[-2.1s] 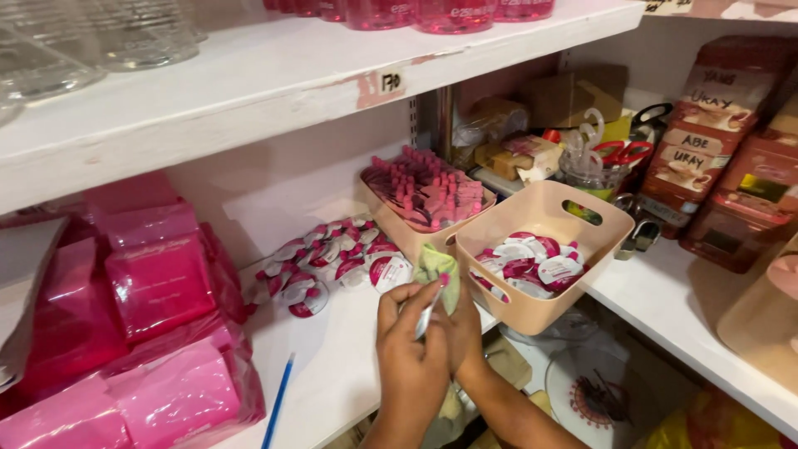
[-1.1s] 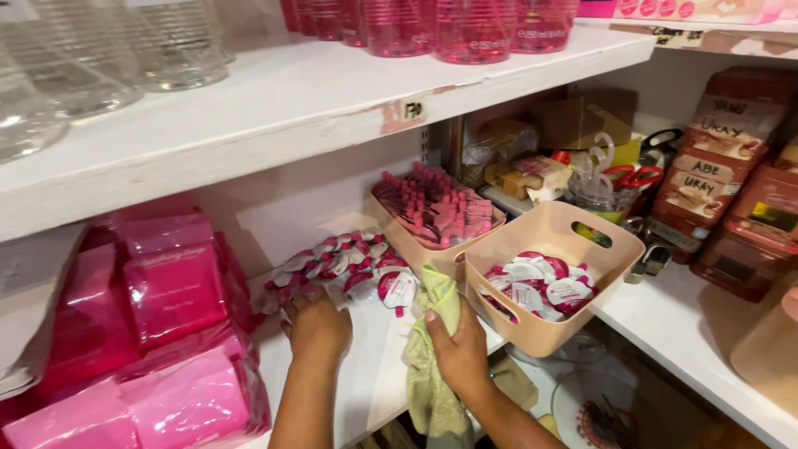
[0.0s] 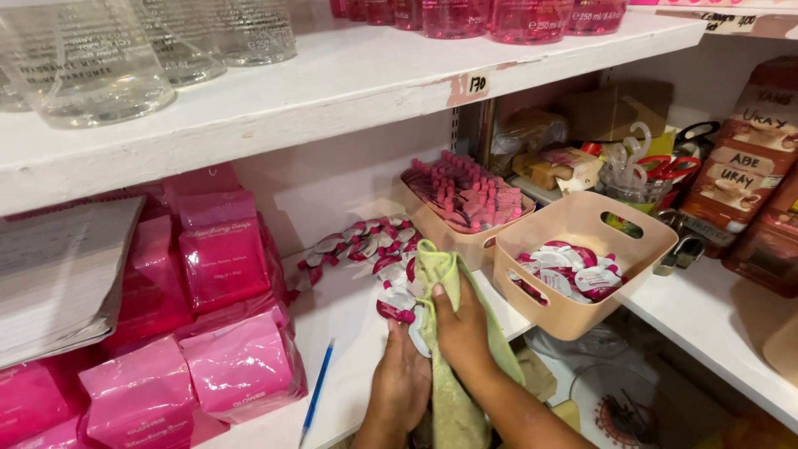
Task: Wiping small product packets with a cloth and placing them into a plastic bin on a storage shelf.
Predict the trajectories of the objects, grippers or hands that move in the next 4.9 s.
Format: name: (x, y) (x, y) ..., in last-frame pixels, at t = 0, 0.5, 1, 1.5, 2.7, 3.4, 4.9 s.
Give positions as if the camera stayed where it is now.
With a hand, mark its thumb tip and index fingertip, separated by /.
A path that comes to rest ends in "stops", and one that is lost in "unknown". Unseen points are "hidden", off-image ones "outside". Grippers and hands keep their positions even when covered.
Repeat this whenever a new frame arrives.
light green cloth: (456, 355) (456, 350) (447, 330) (446, 328) (464, 329) (431, 337) (439, 332)
pink and white packet: hidden hidden hidden hidden (438, 275) (392, 313) hidden
left hand: (390, 320)/(414, 297) (410, 323)/(422, 304) (372, 321)/(410, 298) (391, 313)/(417, 288) (435, 292)/(439, 258) (396, 319)/(404, 297) (375, 327)/(410, 309)
right hand: (430, 295)/(438, 271) (447, 282)/(457, 259) (415, 322)/(436, 286) (425, 324)/(439, 291) (472, 291)/(478, 270) (417, 343)/(432, 303) (404, 301)/(419, 266)

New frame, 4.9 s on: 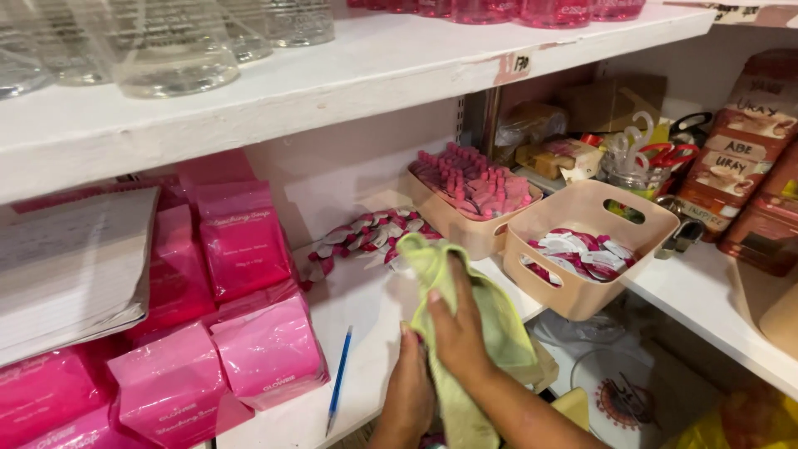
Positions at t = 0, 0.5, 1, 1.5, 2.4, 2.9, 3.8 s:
light green cloth: (468, 331) (456, 330) (473, 341) (480, 320) (447, 337) (449, 351) (472, 362)
pink and white packet: hidden (420, 310) (484, 227) hidden hidden hidden hidden
pink and white packet: hidden hidden hidden hidden hidden (411, 320) (435, 343)
left hand: (399, 327)/(431, 308) (406, 308)/(433, 310) (460, 224)/(478, 222) (495, 221)/(491, 221) (407, 314)/(421, 303) (409, 329)/(416, 304) (411, 330)/(430, 307)
right hand: (432, 300)/(445, 264) (432, 314)/(446, 276) (467, 294)/(472, 272) (471, 298)/(472, 278) (437, 332)/(445, 298) (434, 317)/(442, 292) (446, 317)/(456, 282)

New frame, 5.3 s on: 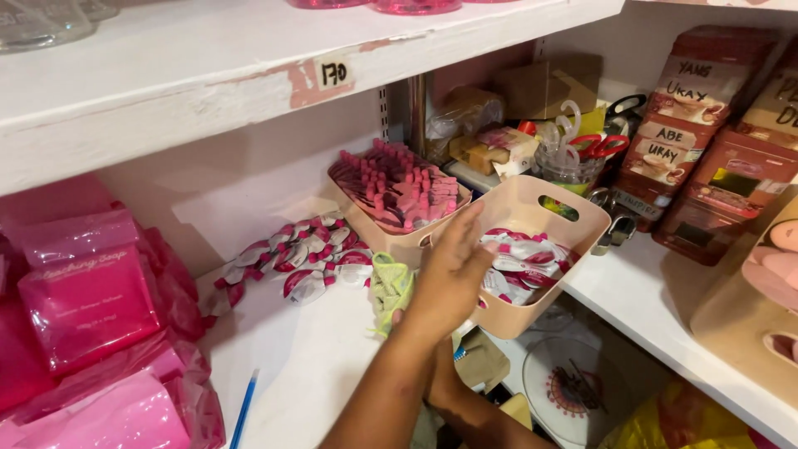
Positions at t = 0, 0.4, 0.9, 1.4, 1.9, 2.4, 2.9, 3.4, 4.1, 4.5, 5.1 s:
light green cloth: (391, 299) (398, 342) (396, 358) (365, 367) (350, 394) (340, 402) (376, 384) (406, 370) (406, 312) (406, 361) (403, 370)
pink and white packet: hidden hidden (301, 293) hidden hidden hidden (344, 360) (382, 331) hidden hidden hidden
pink and white packet: hidden hidden hidden hidden hidden hidden hidden hidden (314, 286) (307, 279) (324, 334)
left hand: (488, 248)/(474, 206) (331, 260)/(295, 234) (301, 310)/(297, 297) (321, 330)/(356, 315) (292, 352)/(335, 324) (326, 348)/(322, 325) (304, 353)/(345, 318) (385, 340)/(386, 303) (469, 289)/(486, 249) (345, 295)/(327, 261) (327, 342)/(334, 320)
right hand: (397, 327)/(403, 299) (400, 307)/(404, 280) (398, 306)/(403, 282) (347, 356)/(372, 309) (339, 379)/(358, 333) (331, 408)/(341, 358) (360, 351)/(382, 305) (402, 300)/(413, 267) (433, 293)/(424, 261) (411, 298)/(430, 262) (407, 300)/(420, 272)

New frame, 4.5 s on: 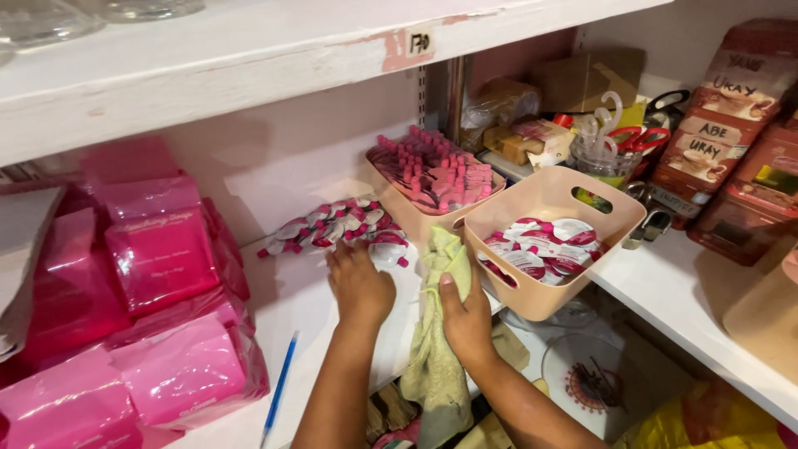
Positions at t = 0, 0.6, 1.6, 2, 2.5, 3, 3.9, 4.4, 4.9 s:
light green cloth: (438, 334) (434, 343) (429, 345) (427, 345) (427, 346) (404, 350) (375, 352) (393, 344) (439, 328)
pink and white packet: (347, 253) (363, 303) (337, 355) (342, 363) (354, 355) (378, 331) hidden hidden (410, 305)
left hand: (379, 272)/(364, 239) (364, 312)/(370, 293) (313, 298)/(351, 301) (333, 320)/(353, 328) (342, 312)/(366, 315) (355, 312)/(388, 290) (358, 300)/(381, 295) (348, 300)/(391, 278) (403, 295)/(411, 250)
right hand: (445, 276)/(464, 243) (441, 277)/(454, 253) (439, 279)/(441, 261) (439, 276)/(435, 260) (441, 277)/(435, 260) (389, 297)/(402, 262) (365, 358)/(387, 314) (387, 353)/(403, 310) (440, 276)/(449, 246)

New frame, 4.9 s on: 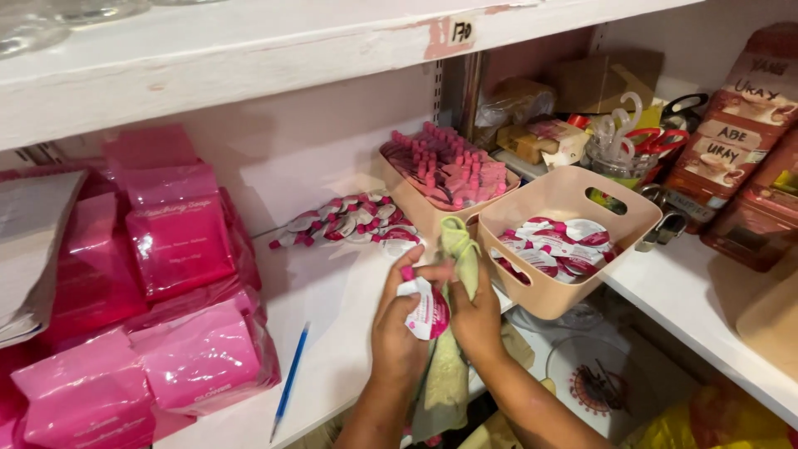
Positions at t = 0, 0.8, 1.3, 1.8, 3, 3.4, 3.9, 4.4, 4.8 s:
light green cloth: (450, 331) (458, 320) (442, 311) (442, 308) (421, 329) (412, 326) (382, 342) (408, 336) (445, 329)
pink and white packet: (423, 307) (595, 217) hidden hidden hidden hidden hidden hidden hidden
pile of pink and white packets: (349, 223) (349, 223) (359, 219) (392, 231) (379, 245) stops
pink and white packet: hidden hidden hidden hidden (390, 300) (376, 295) (393, 299) (410, 303) (425, 307)
left hand: (417, 296)/(425, 251) (490, 170)/(468, 133) (349, 211)/(329, 192) (420, 262)/(390, 237) (376, 307)/(392, 288) (369, 302)/(381, 279) (366, 296)/(378, 276) (363, 295)/(398, 283) (429, 312)/(430, 278)
right hand: (452, 278)/(462, 248) (454, 283)/(465, 255) (450, 275)/(460, 248) (452, 275)/(463, 248) (411, 277)/(424, 245) (399, 311)/(419, 274) (376, 353)/(395, 304) (398, 344)/(415, 304) (443, 284)/(454, 257)

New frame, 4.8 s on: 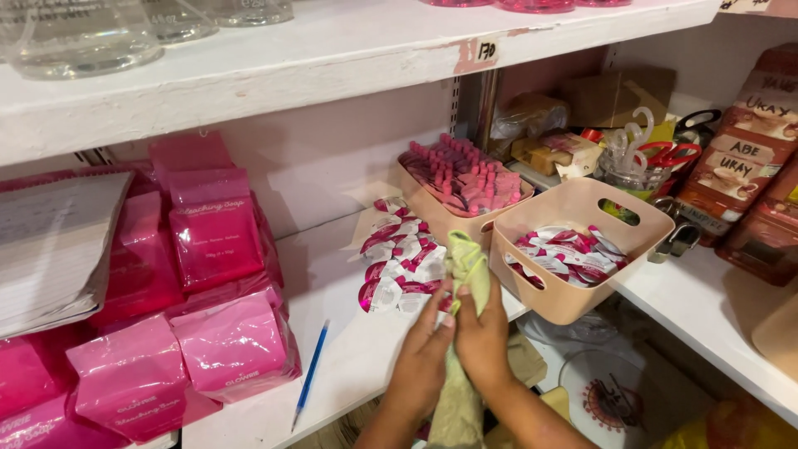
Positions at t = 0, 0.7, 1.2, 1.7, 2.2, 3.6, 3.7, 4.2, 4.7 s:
light green cloth: (463, 334) (469, 282) (467, 327) (428, 327) (427, 334) (471, 316) (445, 329) (451, 323) (482, 319)
pink and white packet: hidden (379, 294) (385, 275) (393, 294) hidden (410, 311) (399, 303) (426, 302) (455, 301)
left hand: (448, 316)/(449, 283) (565, 260)/(584, 211) (401, 301)/(384, 263) (382, 295)/(405, 270) (378, 301)/(416, 287) (387, 298)/(403, 298) (383, 296)/(400, 288) (399, 304)/(435, 289) (462, 305)/(467, 283)
right hand: (461, 289)/(472, 262) (477, 275)/(506, 239) (478, 272)/(495, 246) (431, 315)/(456, 280) (419, 332)/(440, 293) (476, 277)/(497, 239) (445, 305)/(468, 264) (443, 302)/(463, 266) (484, 267)/(496, 239)

